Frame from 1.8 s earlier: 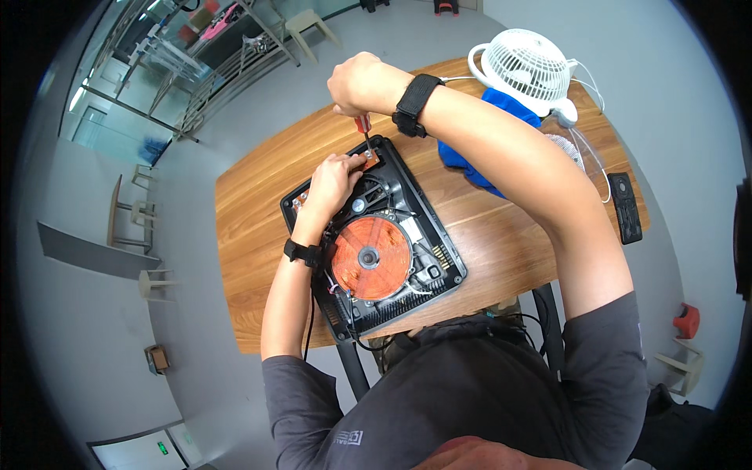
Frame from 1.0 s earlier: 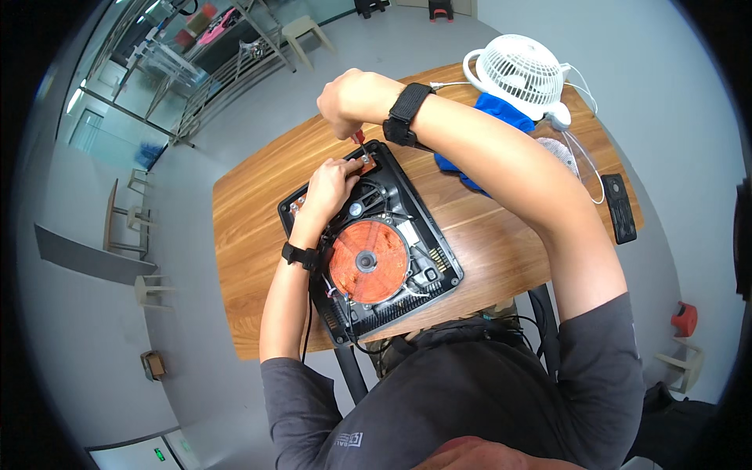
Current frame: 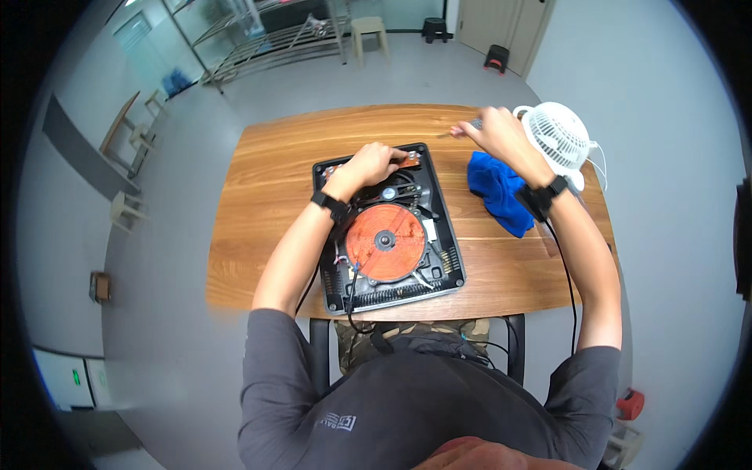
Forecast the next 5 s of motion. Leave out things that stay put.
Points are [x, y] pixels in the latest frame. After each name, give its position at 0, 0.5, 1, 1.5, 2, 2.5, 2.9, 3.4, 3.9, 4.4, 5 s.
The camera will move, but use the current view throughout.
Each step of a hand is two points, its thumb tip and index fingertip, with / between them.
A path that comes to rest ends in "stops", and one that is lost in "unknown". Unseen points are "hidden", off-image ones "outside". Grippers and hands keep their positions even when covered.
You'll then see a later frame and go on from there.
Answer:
red and black screwdriver: [462, 130] [480, 174] [484, 204] [484, 210] [478, 194] stops
black induction cooker base with copper coil: [387, 228] [387, 228] [387, 228] [382, 225] [386, 227] [383, 222] [378, 227] [356, 235] [327, 228] [328, 222] [329, 220]
left hand: [394, 168]/[403, 157] [339, 182]/[341, 175] [322, 221]/[313, 232] [332, 228]/[316, 246] [329, 216]/[314, 234] [322, 215]/[310, 236] [315, 222]/[317, 242] [277, 213]/[290, 223] [268, 182]/[261, 194] [287, 163]/[280, 166] [307, 155]/[295, 159]
right hand: [456, 128]/[485, 133] [474, 174]/[491, 174] [474, 219]/[491, 213] [469, 225]/[491, 217] [439, 198]/[456, 204] [441, 197]/[457, 203] [431, 198]/[445, 204] [394, 206]/[410, 210] [359, 220]/[376, 231] [359, 224]/[375, 236] [357, 225]/[370, 226]

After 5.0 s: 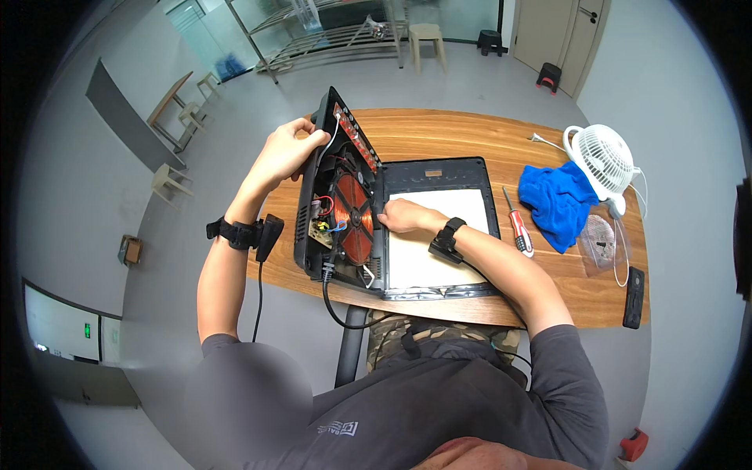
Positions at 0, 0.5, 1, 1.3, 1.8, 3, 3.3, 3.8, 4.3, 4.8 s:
black induction cooker base with copper coil: [343, 202] [368, 188] [432, 194] [444, 196] [440, 208] [428, 215] stops
left hand: [325, 135]/[317, 139] [376, 123]/[350, 127] [458, 121]/[423, 112] [388, 155]/[374, 162] [392, 183]/[377, 195] [394, 204]/[368, 180] [396, 203]/[370, 180] [396, 199]/[371, 179] [396, 198]/[371, 179] [398, 200]/[376, 183]
right hand: [379, 217]/[392, 222] [429, 161]/[444, 185] [461, 130]/[480, 158] [482, 165]/[499, 180] [483, 185]/[500, 204] [475, 196]/[495, 219] stops

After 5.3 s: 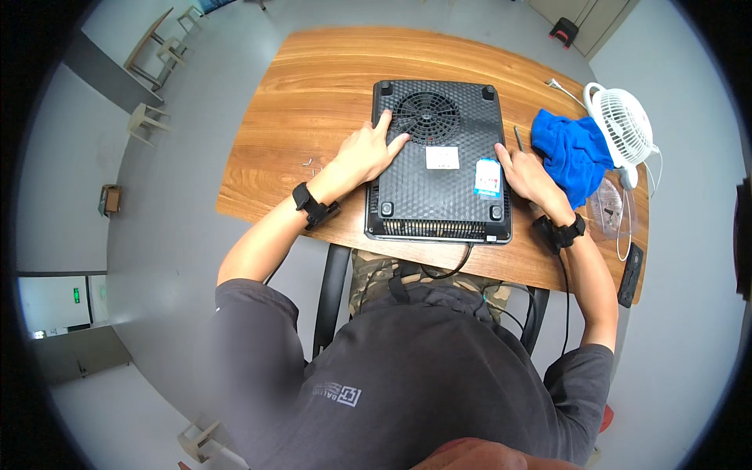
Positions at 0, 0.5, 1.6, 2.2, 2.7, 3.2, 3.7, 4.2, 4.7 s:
left hand: [405, 137]/[385, 112] [405, 135]/[382, 103] [407, 136]/[389, 107] [442, 194]/[443, 183] [450, 255]/[454, 250] [461, 256]/[477, 250] [460, 258]/[477, 253] [462, 241]/[474, 234] [445, 190]/[473, 168]
right hand: [497, 145]/[509, 170] [496, 145]/[511, 169] [496, 148]/[514, 172] [489, 145]/[508, 171] [488, 144]/[501, 166] [486, 143]/[496, 166] [480, 145]/[491, 167] [482, 152]/[496, 174] [484, 159]/[491, 161]

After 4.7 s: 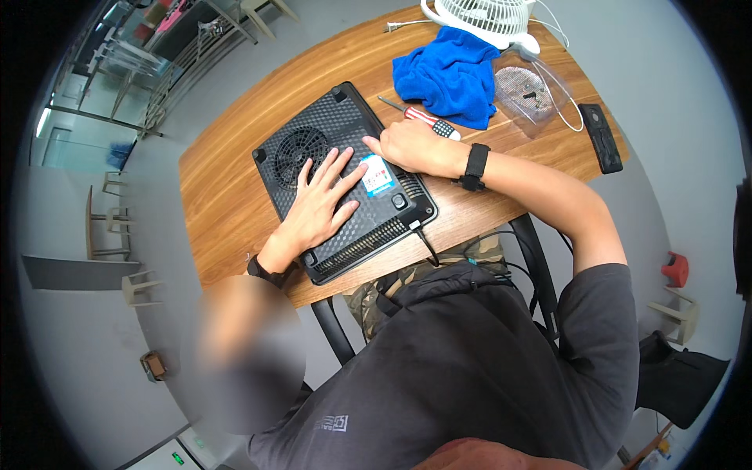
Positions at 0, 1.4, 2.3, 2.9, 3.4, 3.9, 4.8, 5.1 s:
red and black screwdriver: [417, 116] [417, 116] [424, 111] [428, 108] [436, 108] [434, 105] [298, 165] [298, 173]
left hand: [355, 204]/[365, 167] [369, 209]/[375, 168] [328, 198]/[329, 174] [262, 259]/[257, 252] [267, 255]/[262, 251] [260, 250]/[256, 251] [286, 223]/[280, 218] [286, 222]/[279, 218]
right hand: [374, 149]/[386, 143] [353, 140]/[377, 123] [368, 123]/[392, 108] [440, 127]/[437, 104] [451, 124]/[449, 103] [445, 114]/[447, 102] [308, 161]/[292, 150] [306, 170]/[292, 160]

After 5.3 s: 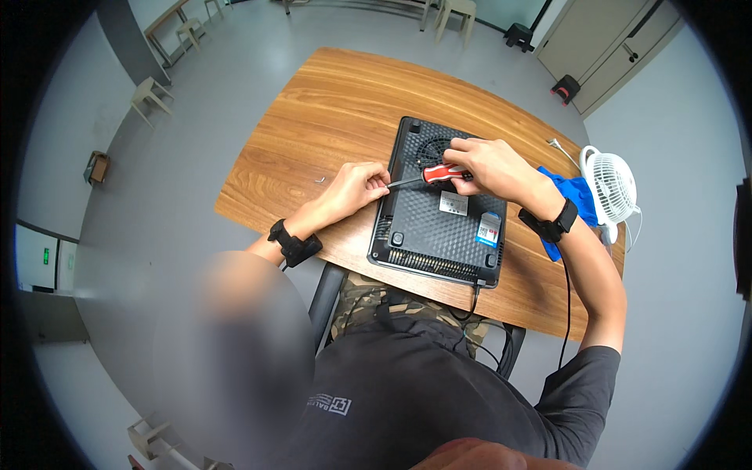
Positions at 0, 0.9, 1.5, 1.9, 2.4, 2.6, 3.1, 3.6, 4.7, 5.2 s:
red and black screwdriver: [438, 174] [404, 204] [385, 233] [379, 236] [377, 241] [375, 236] [382, 232] [380, 227] stops
small metal screw: [387, 186] [385, 233] [378, 248] hidden hidden hidden hidden hidden hidden hidden
left hand: [387, 191]/[385, 184] [385, 238]/[388, 222] [372, 242]/[380, 241] [372, 242]/[380, 237] [375, 244]/[384, 235] [390, 246]/[391, 226] [391, 246]/[383, 227] [384, 240]/[371, 224] [385, 233]/[378, 215] [387, 231]/[380, 214]
right hand: [460, 181]/[459, 166] [418, 209]/[412, 182] [400, 236]/[393, 213] [393, 241]/[388, 219] [380, 240]/[386, 213] [375, 236]/[385, 208] [382, 235]/[398, 211] [384, 235]/[384, 209] [367, 218]/[393, 199] [368, 213]/[389, 194]

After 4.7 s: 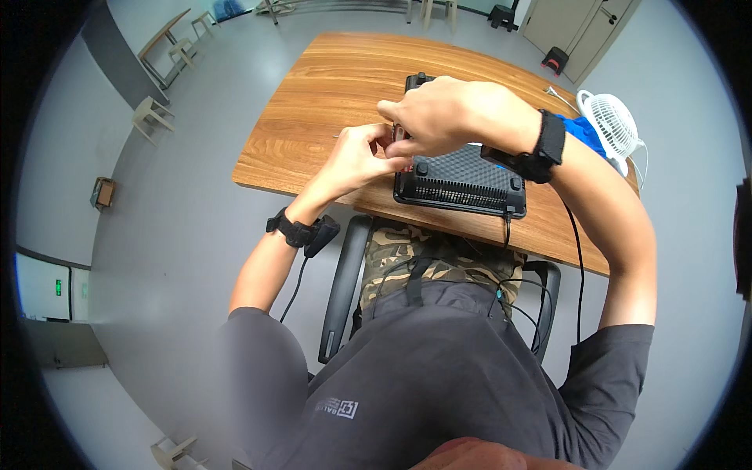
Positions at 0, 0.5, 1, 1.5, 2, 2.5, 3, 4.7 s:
red and black screwdriver: [403, 157] [404, 156] [408, 156] [404, 157] [403, 154] [402, 157] [403, 157] [427, 126]
left hand: [410, 165]/[401, 152] [413, 162]/[404, 149] [416, 166]/[405, 152] [414, 168]/[404, 157] [411, 169]/[404, 154] [411, 171]/[406, 158] [409, 166]/[404, 154] [349, 144]/[343, 141]
right hand: [394, 139]/[416, 124] [394, 139]/[411, 123] [393, 144]/[420, 134] [396, 143]/[412, 138] [390, 150]/[420, 131] [396, 151]/[411, 134] [399, 152]/[408, 131] [425, 121]/[448, 97]

